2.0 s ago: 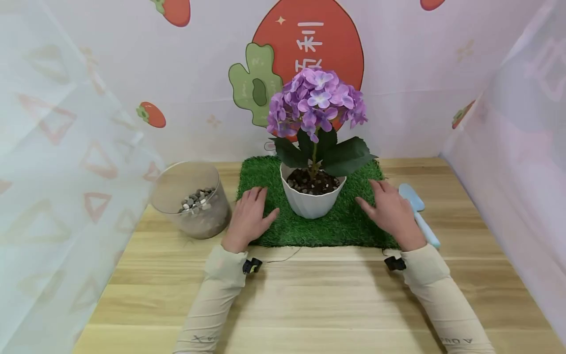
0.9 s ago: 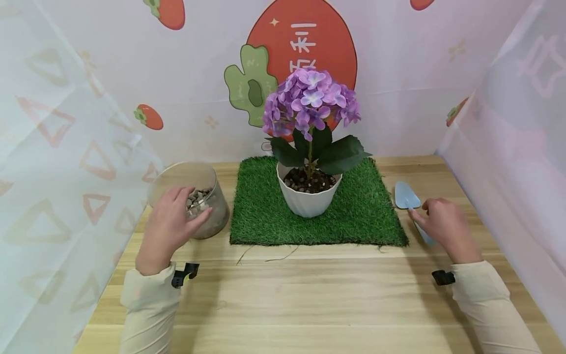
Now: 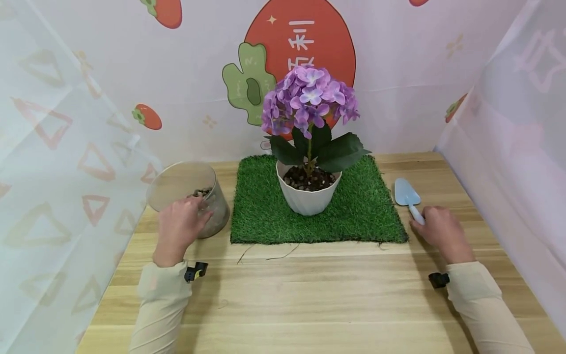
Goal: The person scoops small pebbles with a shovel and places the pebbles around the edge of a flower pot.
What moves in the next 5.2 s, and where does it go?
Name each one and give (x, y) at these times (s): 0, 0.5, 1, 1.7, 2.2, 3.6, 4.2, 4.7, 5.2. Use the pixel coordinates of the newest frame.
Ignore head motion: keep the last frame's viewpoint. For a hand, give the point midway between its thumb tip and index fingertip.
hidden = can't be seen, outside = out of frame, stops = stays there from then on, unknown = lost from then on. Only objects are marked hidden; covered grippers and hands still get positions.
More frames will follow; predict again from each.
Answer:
clear plastic tub of pebbles: (190, 198) (190, 198) (197, 195) (238, 197) (254, 207) stops
small light blue shovel: (412, 207) (416, 201) (412, 195) (410, 194) (407, 194) (387, 189) (371, 191) (334, 193) (301, 186)
left hand: (204, 211) (206, 211) (209, 212) (243, 223) (255, 235) (214, 172) (225, 175) stops
right hand: (415, 225) (421, 209) (420, 202) (418, 200) (415, 199) (401, 195) (384, 194) (349, 196) (311, 186)

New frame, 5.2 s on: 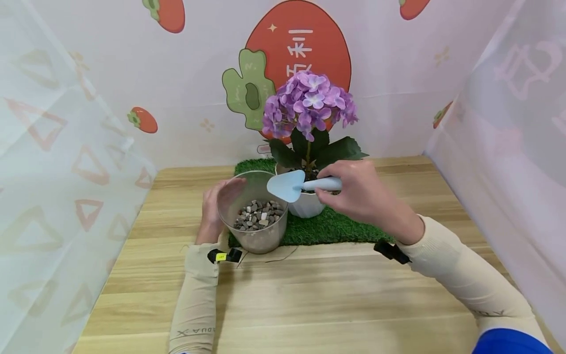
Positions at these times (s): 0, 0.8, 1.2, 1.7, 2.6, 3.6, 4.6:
small light blue shovel: (305, 186) (282, 183) (274, 199) (271, 198) (267, 197) (266, 203) (259, 214)
right hand: (315, 186) (288, 182) (262, 187) (247, 200) (264, 193) (264, 202) (255, 218)

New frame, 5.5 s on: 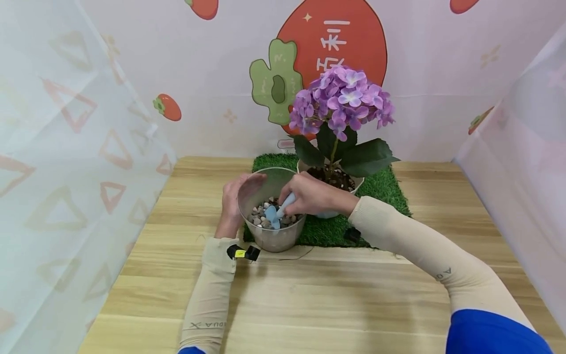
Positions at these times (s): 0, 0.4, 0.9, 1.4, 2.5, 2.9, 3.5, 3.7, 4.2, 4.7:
small light blue shovel: (280, 210) (282, 203) (285, 198) (298, 187) (360, 187) (367, 185) (369, 172) (370, 170) (376, 176) (373, 179)
scoop of small pebbles: hidden (257, 210) (256, 205) (270, 189) (328, 184) (337, 185) (345, 180) hidden hidden hidden
right hand: (278, 210) (286, 200) (293, 192) (308, 184) (370, 187) (377, 183) (371, 169) (371, 168) (382, 173) (382, 178)

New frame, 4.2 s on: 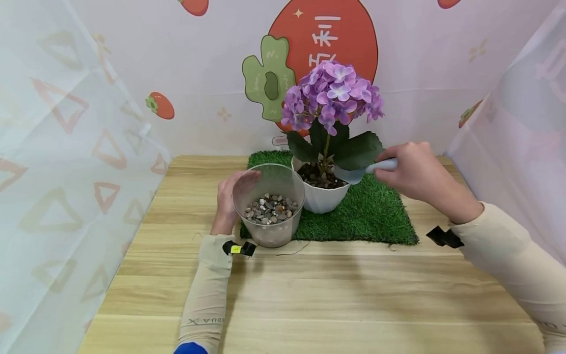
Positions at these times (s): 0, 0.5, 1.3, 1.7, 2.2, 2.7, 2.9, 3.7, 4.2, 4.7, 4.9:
small light blue shovel: (367, 170) (363, 173) (330, 169) (312, 172) (295, 173) (289, 187) (287, 192) (279, 211) (281, 208) (275, 204) (274, 203)
right hand: (373, 167) (372, 172) (338, 166) (316, 168) (295, 169) (266, 177) (263, 187) (278, 203) (284, 198) (268, 204) (267, 206)

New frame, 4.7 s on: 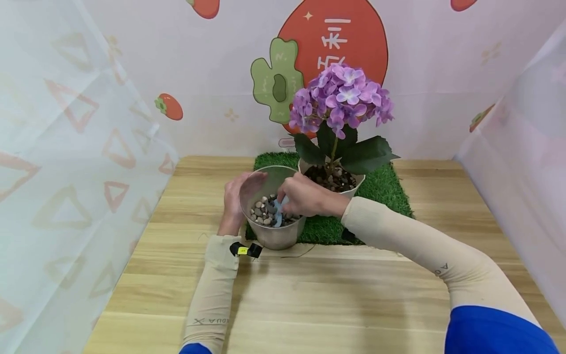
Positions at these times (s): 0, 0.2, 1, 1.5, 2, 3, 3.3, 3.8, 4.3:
small light blue shovel: (281, 206) (280, 205) (286, 194) (293, 191) (308, 182) (346, 176) (352, 179) (347, 182) (337, 181)
scoop of small pebbles: hidden (264, 210) (261, 200) (267, 193) (281, 182) (319, 172) (326, 174) (324, 177) (319, 176)
right hand: (274, 206) (273, 209) (289, 193) (300, 189) (318, 182) (357, 176) (361, 178) (351, 181) (340, 179)

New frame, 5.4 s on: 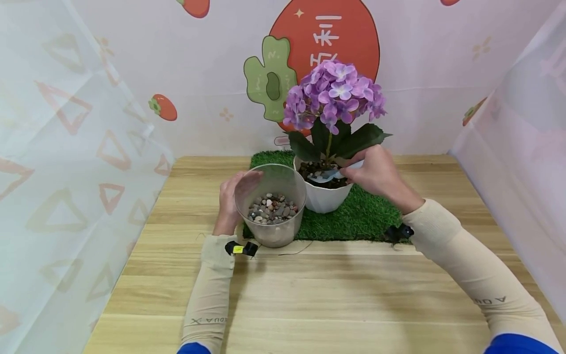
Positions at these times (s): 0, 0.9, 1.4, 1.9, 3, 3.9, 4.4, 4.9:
small light blue shovel: (341, 173) (349, 173) (348, 170) (345, 169) (306, 171) (289, 199) (280, 210) (283, 204)
right hand: (338, 171) (350, 173) (352, 170) (348, 167) (307, 165) (284, 186) (274, 209) (279, 203)

